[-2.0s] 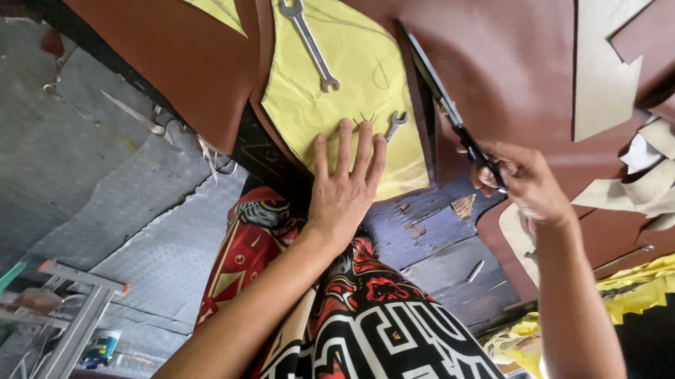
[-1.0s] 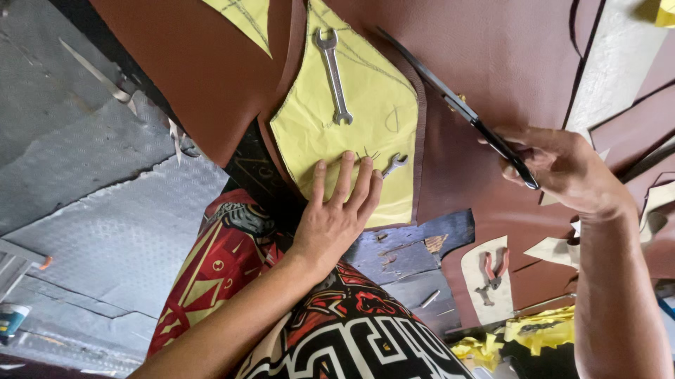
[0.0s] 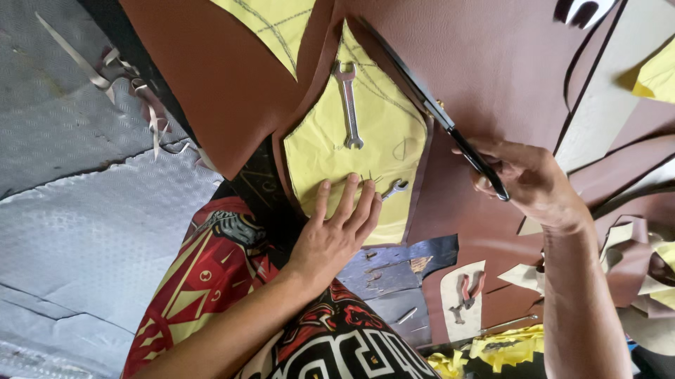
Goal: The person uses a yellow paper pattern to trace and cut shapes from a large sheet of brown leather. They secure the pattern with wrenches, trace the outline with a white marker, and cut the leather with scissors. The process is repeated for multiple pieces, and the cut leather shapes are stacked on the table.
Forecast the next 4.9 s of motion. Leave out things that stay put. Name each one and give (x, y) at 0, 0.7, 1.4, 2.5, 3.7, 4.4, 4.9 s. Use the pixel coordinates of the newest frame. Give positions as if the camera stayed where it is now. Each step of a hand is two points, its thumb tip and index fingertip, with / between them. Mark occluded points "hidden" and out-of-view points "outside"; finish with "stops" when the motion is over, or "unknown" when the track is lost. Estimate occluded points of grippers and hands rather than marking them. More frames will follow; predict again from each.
black-handled scissors: (445, 120) (455, 116) (461, 181) (404, 187) stops
yellow paper pattern marked F12: (356, 142) (356, 142) (356, 142) (356, 142) (356, 142) (356, 142) (295, 183)
brown leather cut-out piece: hidden (405, 162) (405, 162) (405, 162) (405, 162) (405, 162) (244, 204)
small open-ended wrench: (350, 105) (350, 105) (350, 105) hidden (99, 46) outside outside
small combination wrench: (392, 191) (392, 191) (392, 191) (318, 190) outside outside outside
left hand: (348, 228)/(375, 193) (355, 226)/(375, 190) (312, 217)/(332, 198) (288, 146)/(287, 139) outside (173, 180)/(194, 173) (285, 218)/(316, 211)
right hand: (483, 182)/(469, 145) (483, 181)/(463, 149) (442, 221)/(462, 204) (318, 193)/(326, 194) (177, 17)/outside (274, 239)/(280, 234) (314, 224)/(331, 224)

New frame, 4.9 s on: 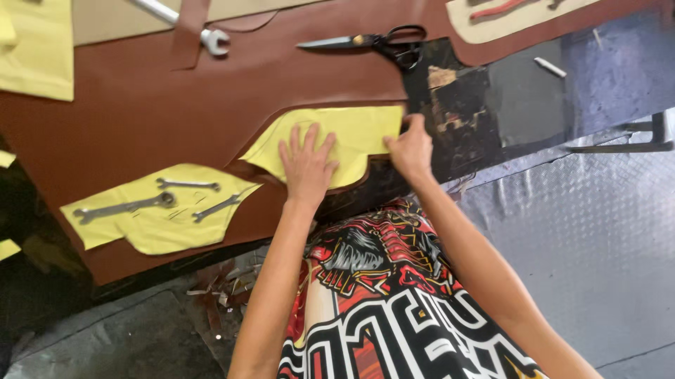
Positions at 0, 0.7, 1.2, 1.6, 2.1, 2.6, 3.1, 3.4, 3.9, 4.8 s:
yellow paper pattern marked F12: (329, 142) (395, 106) (389, 151) (270, 96) (252, 86) (195, 131) (178, 150) stops
brown leather cut-out piece: (343, 186) (443, 124) (437, 155) (317, 105) (293, 77) (232, 99) stops
white marker: (550, 67) (550, 67) (489, 103) (441, 108) (360, 105) (350, 110) (297, 140) (293, 143) (292, 136) (307, 152)
left hand: (334, 159)/(330, 132) (364, 123)/(364, 92) (355, 147)/(354, 136) (257, 119)/(232, 105) (255, 129)/(212, 118) (202, 172)/(172, 163) (306, 162)/(271, 123) (312, 166)/(272, 126) (311, 167)/(272, 124) (316, 170)/(274, 125)
right hand: (389, 139)/(406, 122) (521, 73)/(542, 45) (486, 111)/(486, 105) (436, 116)/(439, 106) (357, 113)/(354, 107) (348, 111)/(344, 108) (303, 143)/(299, 136) (299, 146)/(296, 141) (298, 141)/(296, 138) (313, 152)/(312, 149)

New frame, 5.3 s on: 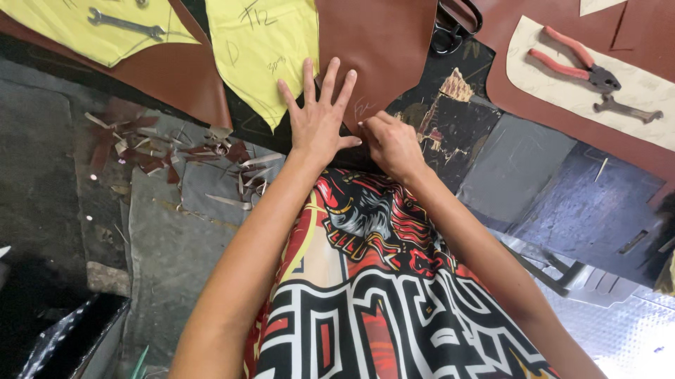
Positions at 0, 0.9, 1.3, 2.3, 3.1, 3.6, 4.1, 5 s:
yellow paper pattern marked F12: (264, 44) (256, 23) (262, 26) (275, 131) (159, 166) (106, 104) (114, 78) outside
white marker: (362, 124) (462, 122) (459, 120) (325, 96) (198, 108) hidden hidden hidden
left hand: (356, 145)/(352, 70) (274, 54)/(227, 10) (258, 43)/outside (296, 149)/(291, 137) (162, 145)/(113, 96) (97, 83)/(66, 40) (25, 9)/outside outside
right hand: (367, 130)/(366, 130) (453, 138)/(451, 121) (450, 135)/(446, 124) (336, 157)/(316, 89) (227, 130)/(234, 119) (172, 87)/(177, 82) (166, 59)/(169, 47) (12, 162)/(27, 145)

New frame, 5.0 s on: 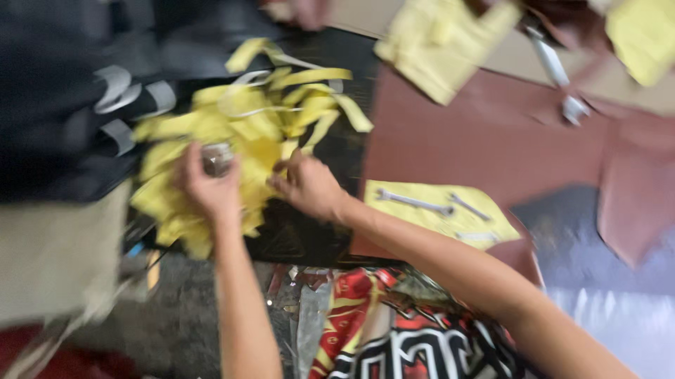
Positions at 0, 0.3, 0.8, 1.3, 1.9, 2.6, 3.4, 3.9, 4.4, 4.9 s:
brown leather cut-out piece: (638, 195) (638, 195) (638, 195) (638, 195) outside hidden hidden hidden hidden hidden
white marker: hidden hidden (481, 302) (525, 308) (574, 315) (604, 258) (611, 271) stops
round shiny metal weight: (216, 159) (207, 217) (474, 188) hidden hidden hidden hidden hidden hidden hidden
yellow paper pattern marked TW D: (443, 213) (443, 213) (443, 213) (443, 213) (443, 213) (443, 213) (443, 213) (399, 126) stops
left hand: (234, 156)/(196, 141) (209, 215)/(172, 194) (505, 219)/(519, 207) (565, 269)/(593, 247) (591, 201)/(596, 193) (431, 228)/(420, 200) (367, 170)/(364, 154) (390, 169)/(381, 129) (389, 171)/(380, 130) (386, 165)/(373, 127)
right hand: (273, 183)/(280, 175) (406, 275)/(390, 252) (476, 309)/(470, 295) (537, 328)/(527, 317) (567, 310)/(566, 303) (597, 261)/(607, 260) (474, 152)/(473, 146) (435, 121)/(442, 117) (435, 122)/(442, 118) (552, 185)/(557, 181)

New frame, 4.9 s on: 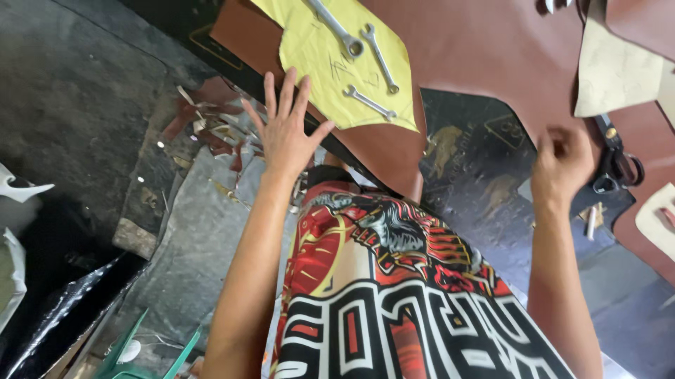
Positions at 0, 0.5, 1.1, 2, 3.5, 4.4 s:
black-handled scissors: (612, 139) (612, 139) (612, 139) (628, 128) (510, 180) (495, 179)
small open-ended wrench: (370, 103) (361, 103) (395, 121) (383, 99) stops
left hand: (333, 126)/(306, 77) (331, 124)/(306, 81) (331, 123)/(312, 81) (325, 119)/(316, 88) (421, 168)/(427, 153) (422, 172)/(427, 159)
right hand: (541, 129)/(546, 124) (379, 108)/(371, 100) (422, 132)/(417, 117) (597, 180)/(617, 156) (546, 220)/(532, 212) (529, 213)/(515, 195)

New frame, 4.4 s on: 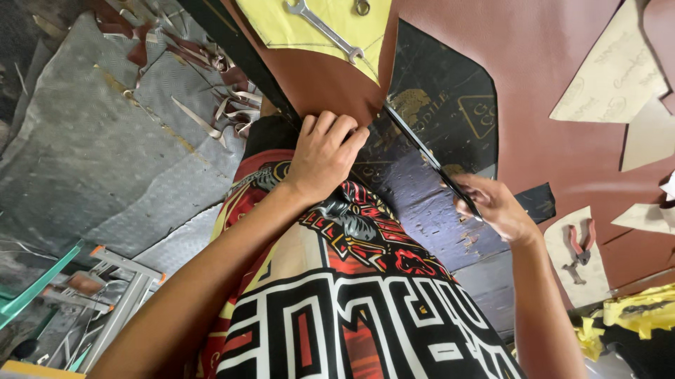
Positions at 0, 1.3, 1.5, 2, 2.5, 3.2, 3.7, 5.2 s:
black-handled scissors: (433, 163) (422, 142) (420, 139) (419, 125) (419, 115) (420, 111) (412, 103) (391, 183)
left hand: (357, 146)/(365, 130) (353, 146)/(363, 132) (353, 147)/(362, 133) (354, 147)/(361, 133) (352, 147)/(360, 134) (356, 161)/(361, 149) (356, 164)/(361, 156) (257, 171)/(268, 149)
right hand: (457, 202)/(447, 179) (450, 186)/(444, 160) (452, 180)/(444, 154) (462, 166)/(449, 142) (468, 151)/(451, 125) (477, 130)/(454, 112) (471, 116)/(446, 103) (412, 229)/(408, 212)

